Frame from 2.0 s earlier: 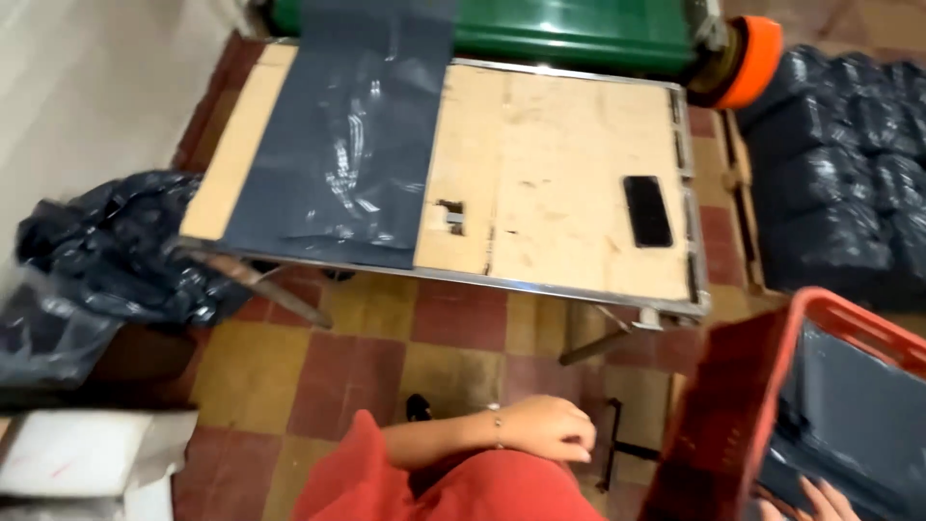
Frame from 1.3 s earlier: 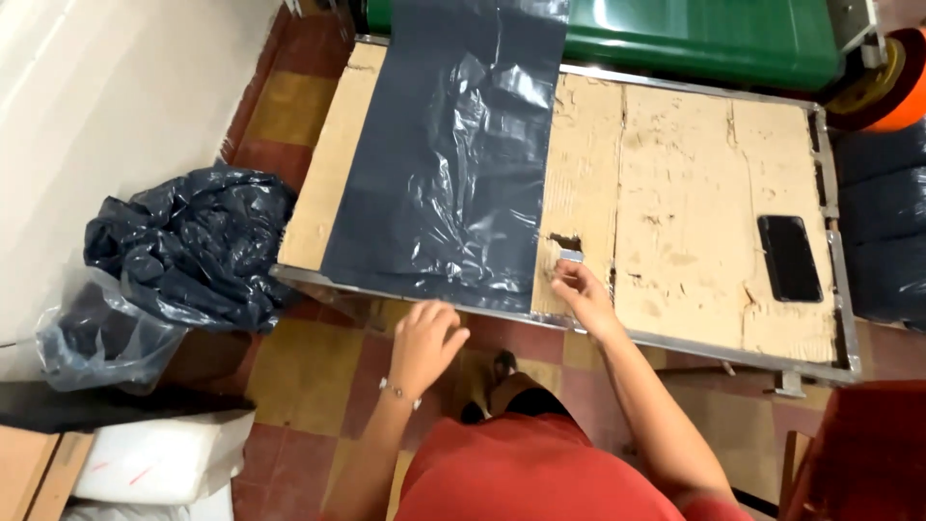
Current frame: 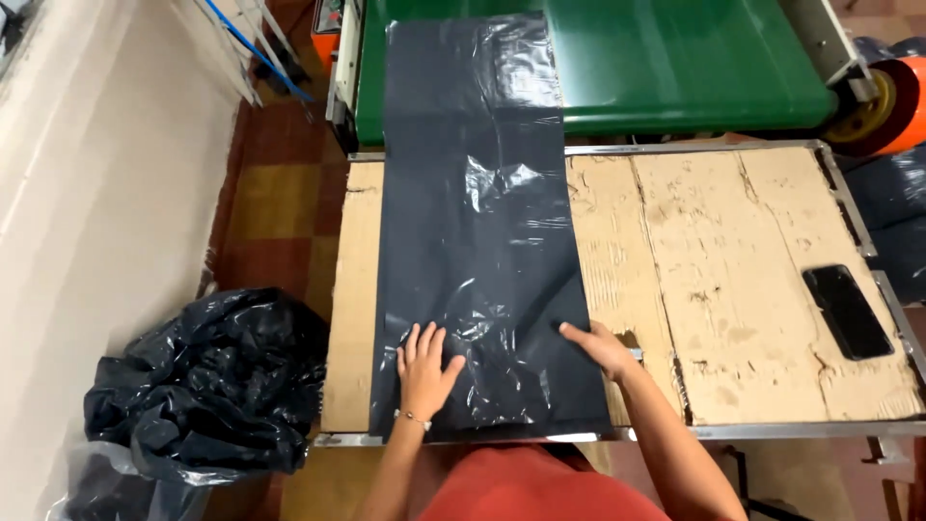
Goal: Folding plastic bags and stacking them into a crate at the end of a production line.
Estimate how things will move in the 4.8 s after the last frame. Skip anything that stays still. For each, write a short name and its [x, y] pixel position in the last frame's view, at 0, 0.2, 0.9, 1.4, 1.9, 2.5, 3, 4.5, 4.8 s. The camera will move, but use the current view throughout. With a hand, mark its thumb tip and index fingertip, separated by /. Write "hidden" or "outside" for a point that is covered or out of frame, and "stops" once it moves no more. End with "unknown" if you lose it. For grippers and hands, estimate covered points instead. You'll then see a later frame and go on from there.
black plastic bag: [477, 217] [471, 222] [465, 204] [490, 342] [483, 270] [479, 264] [478, 261] [486, 263] [479, 312]
left hand: [465, 358]/[446, 328] [426, 393]/[409, 340] [413, 339]/[390, 296] [384, 456]/[383, 437] [330, 214]/[367, 230] [394, 278]/[377, 268] [501, 276]/[491, 243] [393, 228]/[435, 234] [361, 241]/[391, 249]
right hand: [546, 328]/[558, 324] [556, 307]/[575, 278] [576, 259]/[589, 246] [698, 462]/[685, 423] [588, 217]/[599, 209] [531, 207]/[563, 200] [532, 191]/[558, 185] [554, 202]/[556, 192] [574, 314]/[567, 310]

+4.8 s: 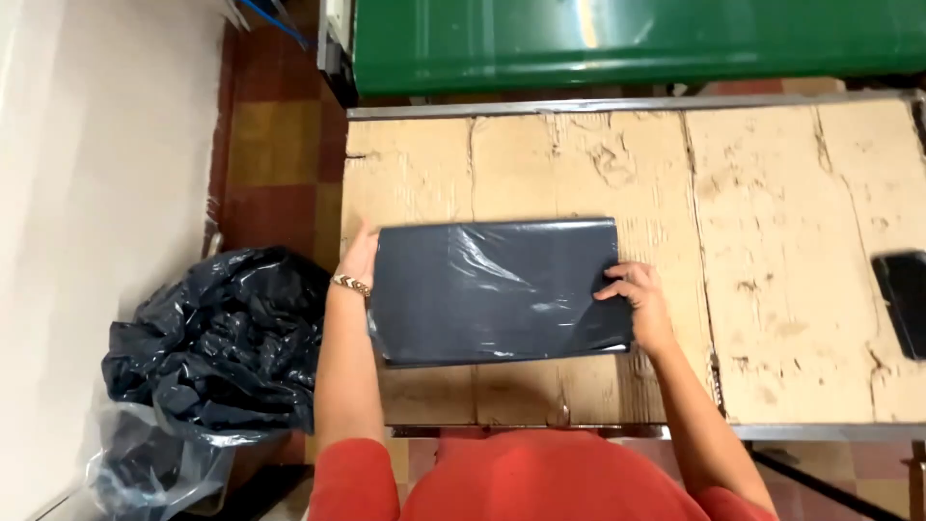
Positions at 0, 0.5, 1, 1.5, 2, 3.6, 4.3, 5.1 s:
black plastic bag: [498, 291] [490, 302] [494, 308] [534, 349] [539, 346] [543, 312] [543, 336] [636, 448]
left hand: [364, 212]/[399, 218] [488, 279]/[477, 235] [426, 370]/[423, 349] [464, 289]/[483, 335] [481, 301]/[459, 304] [471, 291]/[459, 299] [473, 281]/[464, 279] [627, 447]/[627, 440]
right hand: [606, 300]/[598, 295] [482, 276]/[483, 241] [495, 336]/[501, 291] [547, 392]/[541, 400] [575, 362]/[565, 364] unknown

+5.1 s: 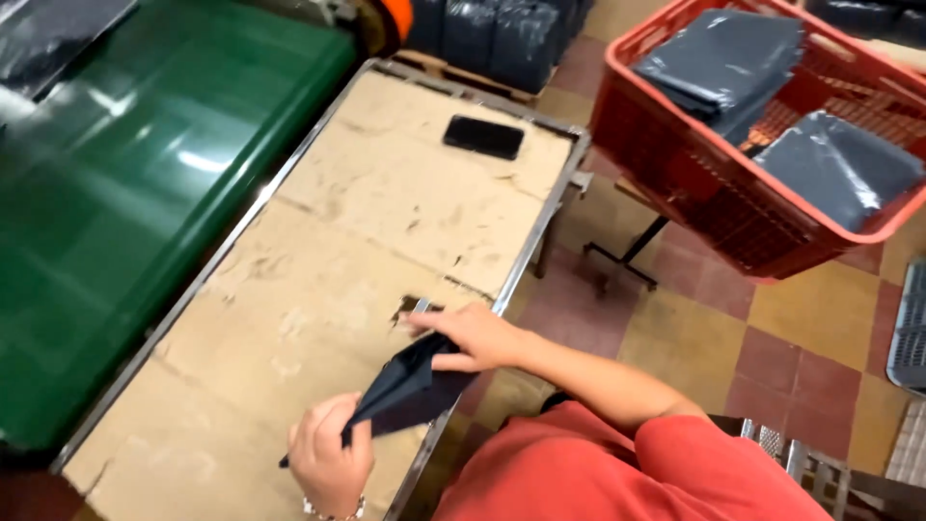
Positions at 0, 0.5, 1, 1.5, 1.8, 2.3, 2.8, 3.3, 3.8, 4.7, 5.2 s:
black plastic bag: [405, 391] [519, 340] [497, 333] [461, 346] [469, 306] outside [775, 1] [707, 38] [707, 38] hidden hidden
left hand: [360, 407]/[353, 404] [484, 314]/[465, 306] [183, 314]/[105, 338] [238, 357]/[174, 368] [297, 370]/[254, 365] [425, 328]/[407, 321] [436, 330]/[424, 326] [445, 320]/[440, 317] [453, 331]/[445, 324] [287, 427]/[290, 432] [283, 426]/[287, 432]
right hand: [431, 363]/[407, 319] [527, 289]/[514, 277] [509, 277]/[496, 269] [482, 289]/[469, 279] [495, 260]/[483, 249] [748, 67]/[746, 65] [737, 76]/[743, 81] unknown

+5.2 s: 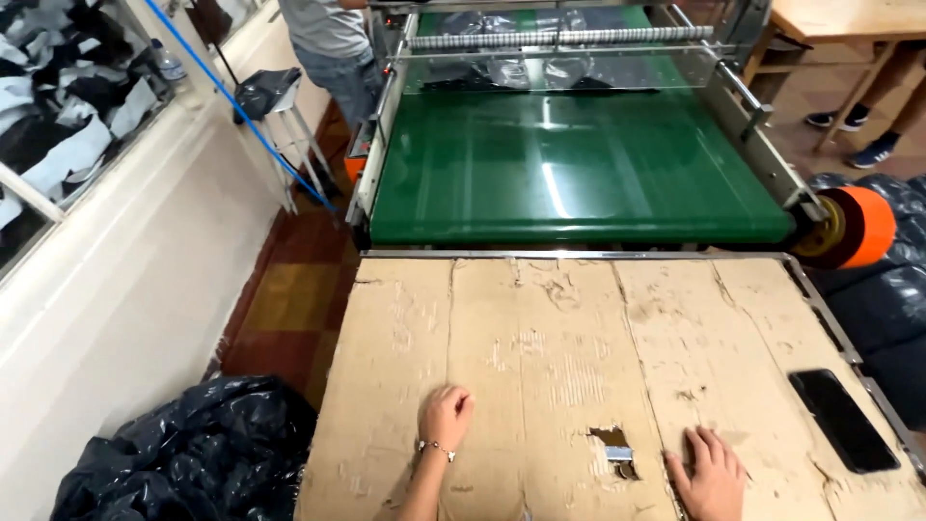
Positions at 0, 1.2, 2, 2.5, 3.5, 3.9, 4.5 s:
black plastic bag: hidden hidden hidden hidden [484, 146] [469, 207] [464, 387]
black plastic bag: hidden hidden hidden hidden [642, 156] [652, 223] [677, 322]
left hand: [470, 397]/[466, 403] [472, 398]/[467, 406] [473, 396]/[469, 403] [471, 386]/[469, 388] [445, 255]/[467, 259] [439, 307]/[448, 312] unknown
right hand: [666, 453]/[688, 426] [679, 448]/[691, 427] [679, 445]/[692, 427] [678, 436]/[692, 425] [652, 256]/[634, 261] [659, 357]/[659, 365] [568, 442]/[565, 438]

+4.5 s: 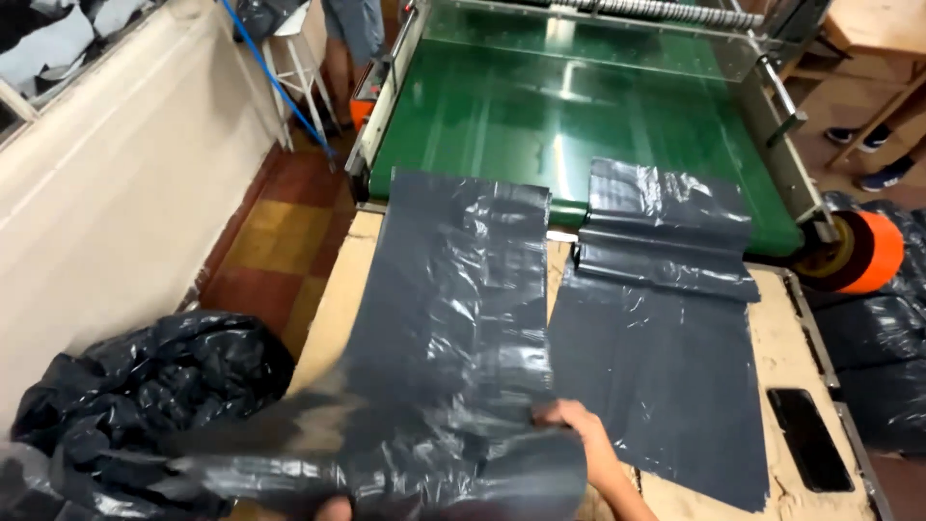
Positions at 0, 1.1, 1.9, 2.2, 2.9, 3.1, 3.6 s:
black plastic bag: [449, 355] [449, 309] [441, 313] [449, 345] [453, 368] [456, 366] [478, 418]
right hand: [544, 422]/[542, 418] [550, 363]/[553, 363] [508, 257]/[517, 246] [529, 330]/[535, 331] [472, 362]/[480, 323] [509, 364]/[521, 329] [491, 488]/[477, 476]

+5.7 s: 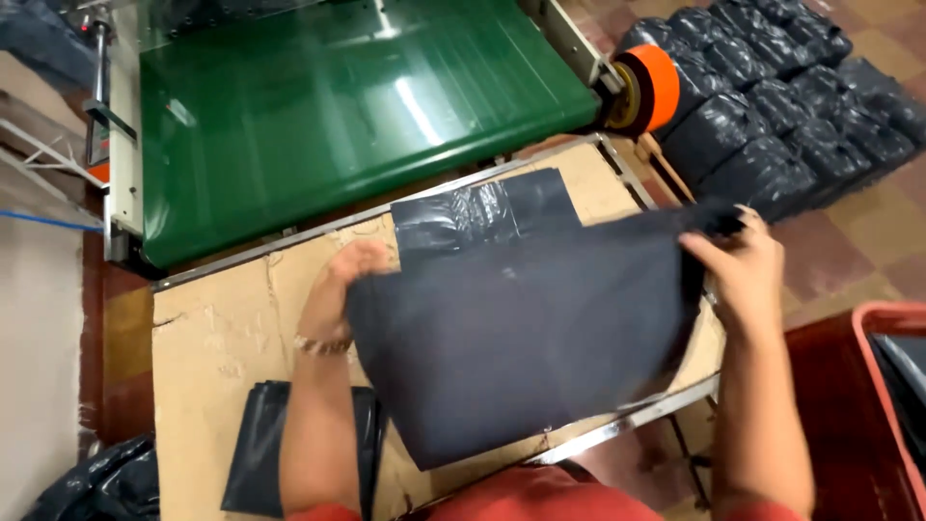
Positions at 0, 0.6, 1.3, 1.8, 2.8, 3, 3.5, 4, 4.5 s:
black plastic bag: [528, 318] [502, 314] [510, 353] [512, 354] [573, 356] [573, 367] [620, 366] [340, 406] [343, 422]
left hand: [356, 280]/[388, 266] [405, 286]/[393, 283] [434, 319]/[428, 314] [445, 383]/[428, 371] [515, 304]/[509, 314] [527, 327]/[509, 327] [503, 397]/[490, 387] [235, 445]/[209, 453] [260, 430]/[242, 433]
right hand: [680, 235]/[708, 216] [546, 195]/[552, 173] [598, 297]/[599, 294] [621, 385]/[606, 361] [608, 405]/[588, 402] [610, 400]/[591, 403] [548, 380]/[557, 370] [336, 469]/[338, 463] [366, 451]/[383, 404]

